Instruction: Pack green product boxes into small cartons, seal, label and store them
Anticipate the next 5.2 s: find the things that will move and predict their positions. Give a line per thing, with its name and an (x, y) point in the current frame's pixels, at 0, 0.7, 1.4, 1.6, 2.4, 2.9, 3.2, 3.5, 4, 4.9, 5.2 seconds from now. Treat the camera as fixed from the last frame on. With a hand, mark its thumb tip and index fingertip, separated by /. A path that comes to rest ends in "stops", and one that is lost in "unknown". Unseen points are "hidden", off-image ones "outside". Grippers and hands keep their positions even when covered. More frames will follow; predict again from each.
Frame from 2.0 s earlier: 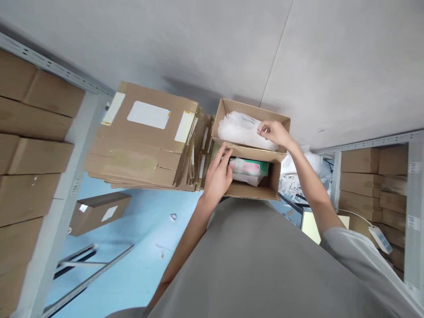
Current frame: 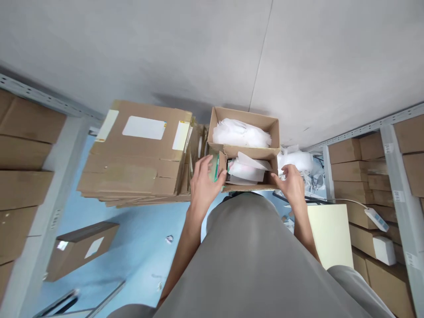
small brown cardboard carton: (248, 170) (290, 198) (354, 264) (350, 267) (342, 264) (334, 260) (336, 259) (336, 255) (344, 263) (352, 261) (352, 261)
orange and blue tape dispenser: hidden (339, 300) (339, 300) (339, 300) (339, 300) (339, 300) (339, 300) (339, 300) (340, 298) (396, 302) (382, 289)
white foam sheet: (248, 168) (289, 200) (355, 264) (352, 267) (347, 266) hidden hidden hidden hidden hidden hidden
left hand: (223, 170)/(215, 155) (268, 187)/(265, 186) (348, 242)/(346, 240) (345, 247)/(344, 246) (342, 249)/(352, 249) (335, 241)/(336, 240) (337, 241)/(336, 240) (338, 240)/(335, 238) (347, 246)/(349, 243) (383, 298)/(379, 294) (401, 293)/(399, 282)
right hand: (275, 170)/(280, 171) (317, 220)/(313, 222) (363, 297)/(358, 297) (357, 298)/(352, 296) (349, 285)/(354, 285) (346, 283)/(339, 282) (351, 285)/(338, 276) (347, 280)/(339, 273) (339, 290)/(336, 292) (394, 303)/(375, 282) (378, 290)/(370, 278)

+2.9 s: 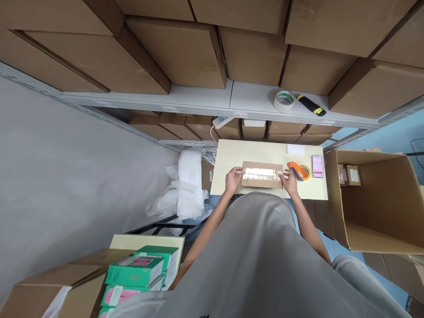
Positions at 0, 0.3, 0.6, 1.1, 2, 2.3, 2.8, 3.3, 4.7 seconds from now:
orange and blue tape dispenser: (299, 171) (299, 171) (299, 171) (298, 169) (270, 161) (261, 168) (262, 175) (264, 176) (261, 172)
left hand: (243, 172)/(243, 170) (243, 170)/(244, 168) (241, 170)/(242, 168) (242, 168)/(241, 162) (264, 177)/(264, 174) (247, 171)/(245, 159) (250, 175)/(249, 178) (245, 185)/(248, 185) (235, 171)/(234, 173)
right hand: (279, 172)/(282, 172) (279, 170)/(278, 172) (277, 169)/(276, 170) (291, 170)/(295, 169) (264, 172)/(257, 170) (257, 180)/(257, 170) (266, 186)/(261, 181) (269, 186)/(264, 184) (258, 177)/(271, 177)

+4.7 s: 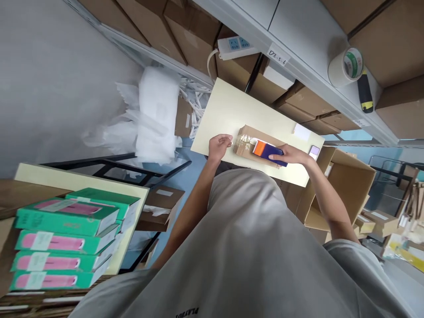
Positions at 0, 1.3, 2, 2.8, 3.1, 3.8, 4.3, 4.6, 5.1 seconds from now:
small brown cardboard carton: (258, 147) (258, 147) (258, 147) (258, 147) (258, 147) (266, 147) (267, 148) (267, 148) (261, 144)
orange and blue tape dispenser: (270, 153) (268, 153) (273, 149) (271, 148) (272, 149) (315, 165) (297, 162) (290, 156) (285, 155)
left hand: (232, 136)/(230, 138) (243, 141)/(245, 138) (242, 137)/(239, 136) (241, 135)/(238, 136) (242, 135)/(238, 137) (242, 135)/(239, 139) (243, 135)/(240, 139) (243, 135)/(241, 139) (235, 129)/(233, 132)
right hand: (267, 159)/(276, 162) (260, 159)/(273, 163) (270, 155)/(278, 159) (268, 152)/(272, 155) (268, 155)/(271, 154) (315, 169)/(315, 174) (293, 166)/(299, 169) (285, 160)/(287, 158) (285, 163)/(284, 157)

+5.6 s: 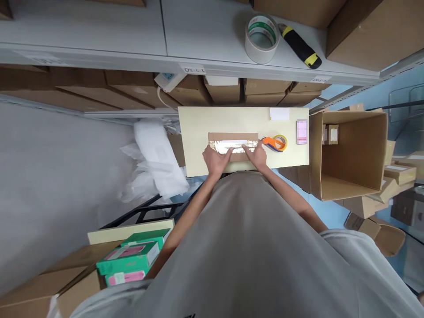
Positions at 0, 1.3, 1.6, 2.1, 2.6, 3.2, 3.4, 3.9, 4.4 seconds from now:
small brown cardboard carton: (233, 147) (228, 149) (225, 136) (221, 132) stops
orange and blue tape dispenser: (274, 143) (274, 143) (274, 143) (273, 140) (263, 156) (267, 162) (271, 161) (275, 164) (278, 153)
left hand: (230, 149)/(216, 147) (209, 167)/(209, 162) (210, 157)/(209, 152) (232, 168)/(230, 166) (261, 167)/(257, 164) (257, 169)/(252, 161) (260, 171)/(255, 163) (266, 175)/(266, 175) (240, 163)/(240, 165)
right hand: (243, 144)/(256, 140) (247, 164)/(247, 164) (248, 153)/(249, 151) (269, 147)/(272, 141) (263, 161)/(259, 159) (266, 172)/(264, 165) (271, 171)/(268, 165) (277, 170)/(272, 167) (278, 161)/(280, 156)

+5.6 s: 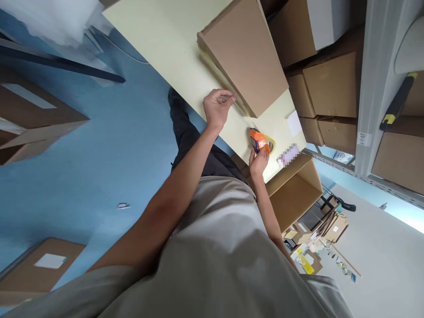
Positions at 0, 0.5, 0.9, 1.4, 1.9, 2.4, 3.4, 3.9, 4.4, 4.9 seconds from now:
small brown cardboard carton: (244, 58) (243, 60) (247, 57) (254, 59) (255, 77) (248, 81) (232, 70) (236, 70) (237, 73) (241, 76)
orange and blue tape dispenser: (261, 142) (261, 141) (262, 145) (250, 145) (246, 146) (279, 137) (222, 115) (222, 115) (239, 137) (270, 129)
left hand: (237, 93)/(234, 95) (237, 92)/(228, 79) (258, 115)/(247, 103) (259, 94)/(249, 79) (246, 98)/(236, 89) (240, 98)/(231, 90) (222, 63)/(220, 30) (259, 96)/(248, 61) (254, 96)/(251, 55) (249, 104)/(253, 63)
right hand: (254, 147)/(258, 146) (254, 147)/(259, 144) (253, 148)/(256, 148) (241, 151)/(245, 149) (236, 153)/(238, 149) (272, 143)/(270, 138) (215, 124)/(209, 115) (193, 111)/(180, 97) (231, 144)/(228, 132) (260, 132)/(261, 124)

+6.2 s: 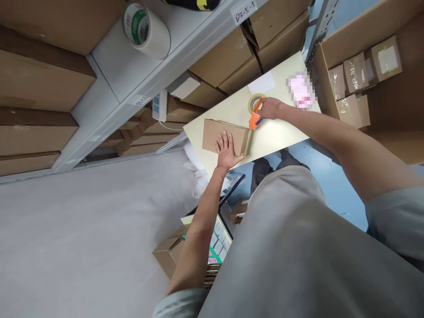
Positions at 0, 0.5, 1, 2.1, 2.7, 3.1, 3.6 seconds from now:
small brown cardboard carton: (227, 138) (217, 141) (217, 139) (202, 151) (202, 151) (202, 151) (214, 143)
orange and blue tape dispenser: (256, 111) (247, 137) (255, 136) (224, 116) (109, 56) (103, 49) (99, 58)
left hand: (243, 155)/(230, 133) (237, 152)/(226, 144) (240, 151)/(228, 144) (189, 136)/(201, 136) (94, 105)/(92, 80) (161, 141)/(171, 138) (218, 164)/(224, 155)
right hand: (260, 112)/(260, 115) (254, 139)/(251, 141) (258, 145)/(255, 137) (213, 125)/(225, 121) (102, 81)/(107, 68) (102, 73)/(94, 46) (244, 159)/(248, 156)

